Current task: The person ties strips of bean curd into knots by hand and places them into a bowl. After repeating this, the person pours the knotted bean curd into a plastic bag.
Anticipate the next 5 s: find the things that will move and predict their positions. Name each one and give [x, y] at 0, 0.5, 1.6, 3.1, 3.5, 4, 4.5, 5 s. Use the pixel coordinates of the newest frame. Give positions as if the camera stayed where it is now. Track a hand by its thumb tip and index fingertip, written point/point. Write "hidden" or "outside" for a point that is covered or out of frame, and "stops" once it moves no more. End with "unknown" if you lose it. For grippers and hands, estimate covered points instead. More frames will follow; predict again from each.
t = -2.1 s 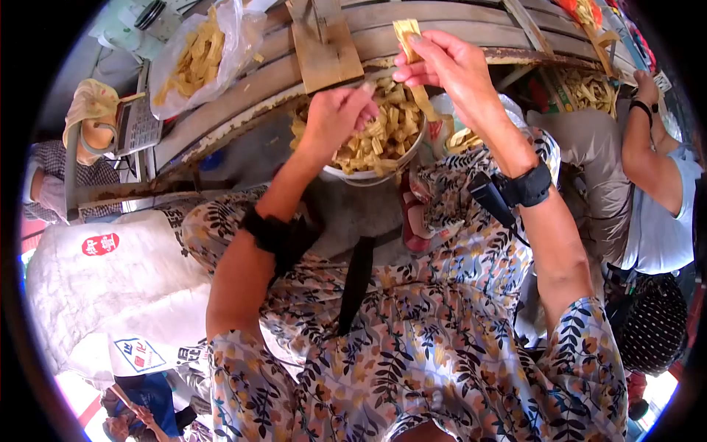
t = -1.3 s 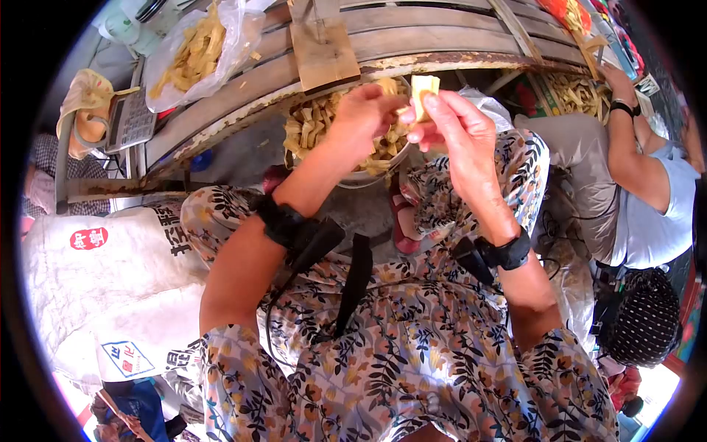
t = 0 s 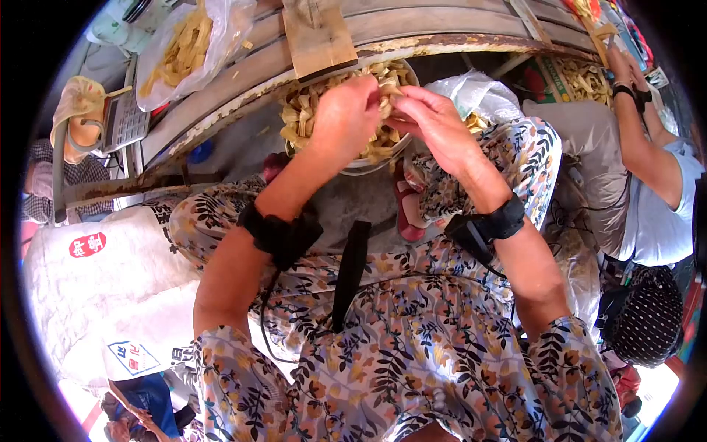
long yellow bean curd strip: [387, 97] [397, 85] [338, 46] [385, 75] [418, 78] [398, 97] [394, 99] [399, 78]
left hand: [377, 101]/[369, 94] [379, 73]/[363, 102] [320, 35]/[324, 39] [407, 45]/[423, 63] [392, 107]/[407, 93] [391, 100]/[394, 89] [379, 99]/[376, 87] [366, 53]/[349, 84]
right hand: [397, 95]/[387, 94] [391, 101]/[393, 89] [386, 53]/[386, 65] [399, 87]/[386, 98] [424, 87]/[425, 102] [404, 104]/[400, 104] [412, 95]/[395, 94] [421, 99]/[421, 101]

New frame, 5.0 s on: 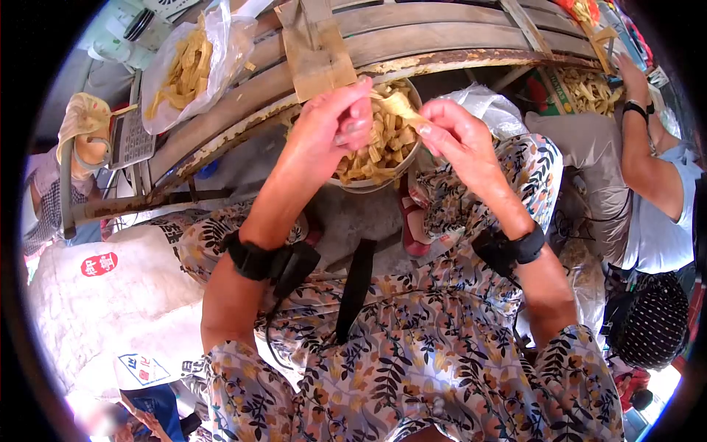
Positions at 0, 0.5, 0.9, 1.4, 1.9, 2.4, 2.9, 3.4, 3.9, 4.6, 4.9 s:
long yellow bean curd strip: [398, 106] [362, 111] [338, 88] [304, 24] [391, 58] [355, 63] [403, 48] [404, 100] [395, 138] [375, 99] [375, 104]
left hand: [364, 82]/[349, 115] [393, 124]/[393, 112] [325, 73]/[323, 72] [285, 27]/[284, 29] [348, 99]/[330, 101] [382, 83]/[389, 94] [347, 51]/[362, 70] [416, 119]/[421, 121] [380, 122]/[404, 106] [364, 105]/[372, 85] [359, 104]/[364, 89]
right hand: [420, 127]/[421, 127] [405, 137]/[403, 144] [383, 101]/[379, 108] [322, 20]/[326, 21] [381, 26]/[377, 44] [353, 23]/[351, 33] outside [398, 82]/[404, 92] [405, 112]/[391, 131] [392, 99]/[379, 95] [388, 96]/[376, 95]

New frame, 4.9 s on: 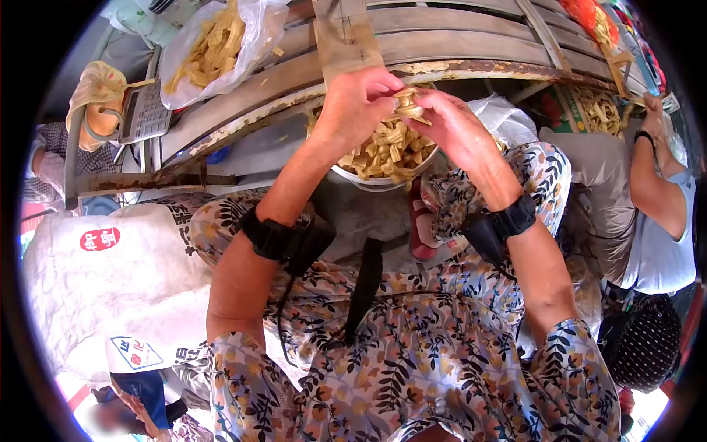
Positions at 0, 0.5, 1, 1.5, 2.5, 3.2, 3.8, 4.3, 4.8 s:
long yellow bean curd strip: [407, 104] [392, 82] [371, 72] [375, 96] [412, 57] [379, 82] [423, 94] [409, 103] [410, 105]
left hand: [390, 102]/[397, 88] [388, 96]/[380, 83] [329, 40]/[316, 66] [371, 75]/[373, 81] [369, 65]/[356, 73] [403, 62]/[444, 87] [399, 102]/[412, 87] [399, 106]/[403, 95] [394, 109]/[388, 97]
right hand: [421, 97]/[408, 94] [402, 84]/[393, 82] [404, 93]/[403, 93] [391, 103]/[391, 113] [396, 24]/[398, 40] [408, 76]/[396, 88] [432, 98]/[428, 113] [417, 113]/[414, 107] [426, 102]/[410, 99]

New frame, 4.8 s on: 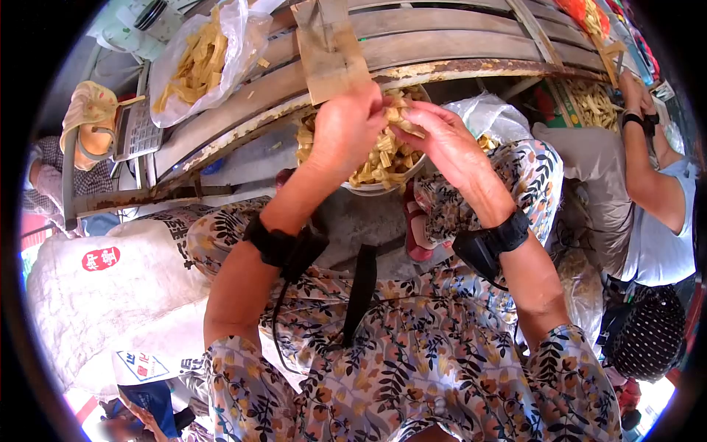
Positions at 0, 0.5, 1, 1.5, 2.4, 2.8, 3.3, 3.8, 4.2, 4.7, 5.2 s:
long yellow bean curd strip: [395, 110] [395, 101] [362, 98] [325, 41] [421, 57] [403, 133] [412, 137] [398, 111] [395, 107] [385, 90] [368, 96]
left hand: [379, 115]/[373, 103] [374, 81]/[363, 111] [387, 105]/[391, 99] [305, 34]/[304, 39] [373, 113]/[351, 112] [404, 123]/[417, 133] [401, 119]/[418, 106] [392, 110]/[395, 101] [390, 115]/[379, 103] [353, 61]/[333, 101] [390, 110]/[393, 99]
right hand: [411, 107]/[395, 105] [400, 112]/[402, 104] [403, 126]/[395, 130] [367, 45]/[373, 57] [423, 44]/[409, 52] [409, 153]/[401, 150] [422, 119]/[414, 134] [406, 120]/[402, 113] [410, 110]/[395, 106] [410, 109]/[405, 108] [407, 121]/[402, 130]

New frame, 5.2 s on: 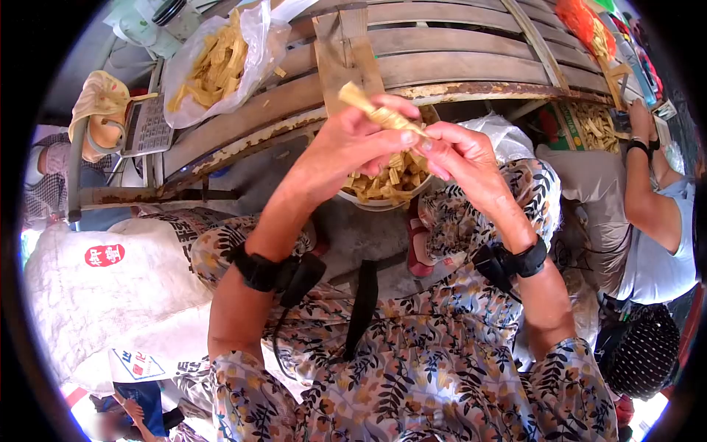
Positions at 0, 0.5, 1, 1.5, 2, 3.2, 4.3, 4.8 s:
long yellow bean curd strip: [387, 117] [359, 78] [357, 46] [451, 82] [443, 161] [436, 148] [424, 158] [428, 156]
left hand: [408, 133]/[411, 121] [339, 70]/[340, 70] [315, 45]/[313, 48] [395, 126]/[378, 132] [424, 139]/[435, 142] [423, 183]/[429, 176] [414, 162]/[426, 148] [434, 169]/[417, 159]
right hand: [422, 143]/[416, 151] [394, 86]/[391, 93] [368, 41]/[374, 41] [461, 73]/[443, 83] [475, 167]/[455, 170] [438, 158]/[446, 163] [441, 164]/[431, 159] [439, 160]/[429, 155]

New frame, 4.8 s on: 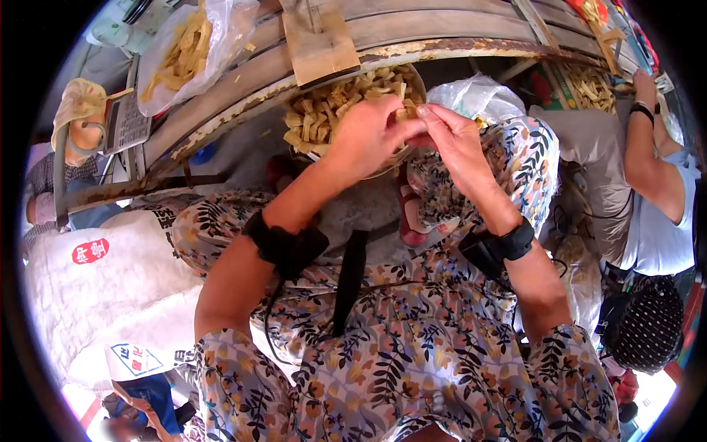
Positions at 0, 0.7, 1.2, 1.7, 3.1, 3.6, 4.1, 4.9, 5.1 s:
long yellow bean curd strip: [407, 113] [408, 110] [399, 117] [387, 126] outside hidden hidden hidden hidden
bean curd knot: hidden hidden hidden hidden [281, 39] [321, 96] hidden hidden hidden
left hand: [415, 126]/[395, 117] [381, 80]/[364, 107] [407, 127]/[412, 111] [379, 106]/[374, 108] [299, 36]/[301, 35] [337, 115]/[320, 122] [380, 127]/[380, 95] [372, 133]/[377, 100] [375, 133]/[375, 101]
right hand: [419, 115]/[409, 113] [430, 140]/[438, 150] [426, 151]/[429, 166] [409, 138]/[411, 151] outside outside [546, 85]/[535, 75] [497, 134]/[494, 128] [470, 136]/[469, 131]

